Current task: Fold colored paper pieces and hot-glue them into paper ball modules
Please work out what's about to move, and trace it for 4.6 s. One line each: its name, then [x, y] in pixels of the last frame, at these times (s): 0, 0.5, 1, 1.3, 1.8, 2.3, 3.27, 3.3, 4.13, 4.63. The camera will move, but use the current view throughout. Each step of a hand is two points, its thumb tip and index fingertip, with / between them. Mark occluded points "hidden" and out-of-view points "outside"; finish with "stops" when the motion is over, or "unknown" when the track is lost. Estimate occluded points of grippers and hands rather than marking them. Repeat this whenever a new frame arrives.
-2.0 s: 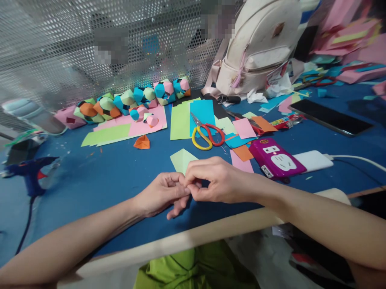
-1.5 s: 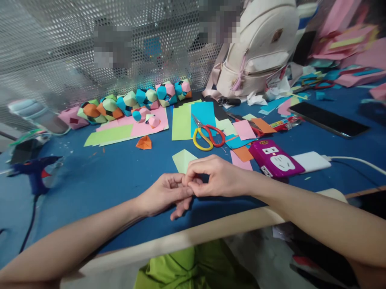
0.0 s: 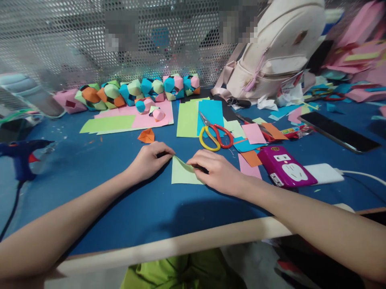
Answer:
small light green paper square: [183, 172] [178, 172] [176, 172] [175, 172] [175, 172] [175, 172] [175, 173] [174, 172] [177, 175] [182, 178]
left hand: [171, 155]/[175, 157] [172, 156]/[174, 159] [171, 155]/[174, 158] [172, 155]/[175, 159] [172, 156]/[175, 158] [167, 156]/[175, 159] [170, 152]/[172, 155] [170, 152]/[172, 155] [174, 176]/[178, 172] [173, 176]/[176, 175]
right hand: [197, 167]/[187, 168] [193, 176]/[179, 176] [188, 181]/[176, 178] [185, 181]/[176, 180] [184, 182]/[175, 181] [184, 183]/[175, 183] [184, 184]/[174, 183] [183, 184]/[174, 183] [184, 184]/[179, 184] [192, 177]/[182, 177]

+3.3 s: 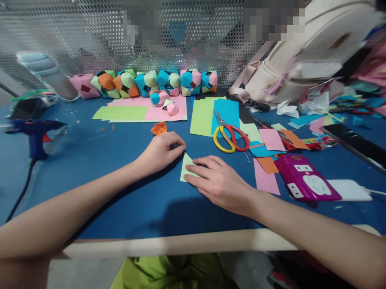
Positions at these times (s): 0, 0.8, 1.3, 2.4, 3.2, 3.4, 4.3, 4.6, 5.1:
small light green paper square: [186, 169] [189, 172] [194, 175] [197, 181] [200, 182] [200, 183] [198, 173] [196, 171] [202, 136]
left hand: [184, 147]/[186, 151] [186, 173]/[191, 169] [185, 172]/[189, 172] [191, 174]/[198, 178] [195, 176]/[195, 176] [196, 180]/[196, 175] [196, 185]/[205, 172] [195, 171]/[198, 155] [177, 134]/[179, 136]
right hand: [195, 182]/[185, 179] [198, 182]/[191, 181] [205, 175]/[193, 174] unknown

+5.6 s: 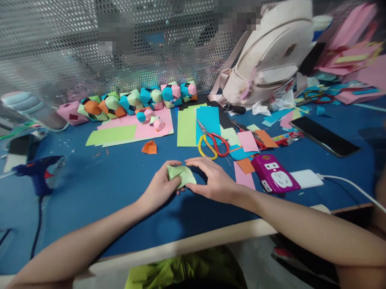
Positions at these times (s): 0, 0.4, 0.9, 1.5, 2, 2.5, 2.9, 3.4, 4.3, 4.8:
small light green paper square: [182, 175] [180, 179] [185, 174] [186, 177] [185, 178] [188, 179] [189, 181] [189, 180] [193, 178] [193, 171]
left hand: [182, 179]/[181, 165] [179, 184]/[183, 168] [177, 175]/[180, 172] [174, 171]/[178, 174] [170, 173]/[172, 177] [173, 179]/[186, 179] [176, 182]/[186, 179] [178, 186]/[186, 182] [178, 185]/[187, 184] [184, 181]/[185, 177]
right hand: [188, 184]/[185, 167] [189, 182]/[187, 178] [195, 167]/[190, 167] [193, 167]/[189, 169] [196, 170]/[191, 175] [195, 172]/[193, 176] [195, 171]/[193, 177] [198, 174]/[195, 178] [205, 174]/[199, 177] [207, 165]/[201, 168]

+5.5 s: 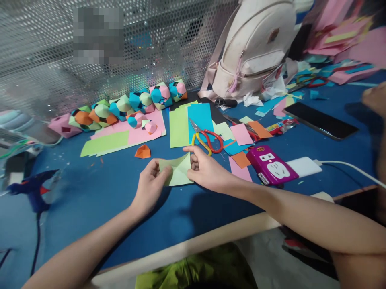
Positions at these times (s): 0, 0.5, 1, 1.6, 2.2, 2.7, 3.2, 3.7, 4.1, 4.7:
left hand: [172, 166]/[170, 165] [172, 169]/[167, 165] [176, 171]/[172, 169] [174, 170]/[174, 167] [176, 173]/[175, 165] [180, 176]/[175, 166] [179, 177]/[177, 166] [178, 175]/[176, 166] [177, 175]/[176, 166] [174, 173]/[174, 167]
right hand: [187, 173]/[181, 151] [189, 167]/[181, 147] [185, 170]/[177, 155] [189, 174]/[173, 167] [183, 166]/[181, 161] [179, 169]/[185, 164] [179, 171]/[184, 167] [181, 170]/[184, 167] [183, 168]/[184, 163] [184, 165]/[181, 157]

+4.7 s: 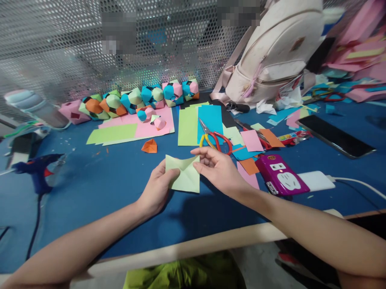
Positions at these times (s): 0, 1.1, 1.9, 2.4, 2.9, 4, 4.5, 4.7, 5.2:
small light green paper square: [184, 173] [182, 176] [182, 176] [183, 176] [189, 179] [188, 185] [188, 189] stops
left hand: [183, 169]/[183, 163] [181, 168]/[183, 162] [185, 173]/[181, 160] [181, 173]/[180, 165] [181, 171]/[184, 168] [188, 176]/[187, 179] stops
right hand: [193, 163]/[190, 154] [191, 167]/[191, 166] [191, 169]/[197, 168] [191, 170]/[197, 170] [193, 169]/[194, 170] [190, 180]/[189, 179] [193, 176]/[192, 181] [191, 179]/[192, 181] [191, 180]/[193, 184]

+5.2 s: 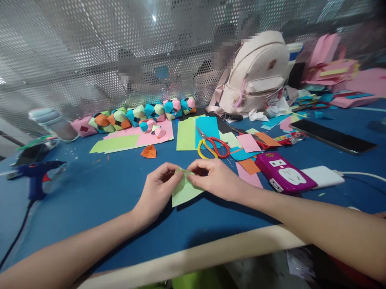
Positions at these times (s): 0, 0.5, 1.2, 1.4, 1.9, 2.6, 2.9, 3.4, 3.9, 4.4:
left hand: [185, 172]/[184, 176] [187, 179]/[183, 182] [187, 180]/[182, 186] [187, 179]/[184, 184] [186, 180]/[188, 180] [191, 181]/[186, 181] [189, 180]/[184, 181] [191, 181]/[185, 182] [194, 180]/[186, 178] [188, 182]/[189, 181]
right hand: [188, 177]/[190, 181] [189, 179]/[192, 181] [190, 181]/[193, 182] [191, 179]/[193, 182] [195, 180]/[186, 183] [196, 184]/[185, 187] [190, 180]/[184, 181] [190, 179]/[191, 185] [192, 178]/[193, 184] [196, 179]/[198, 185]

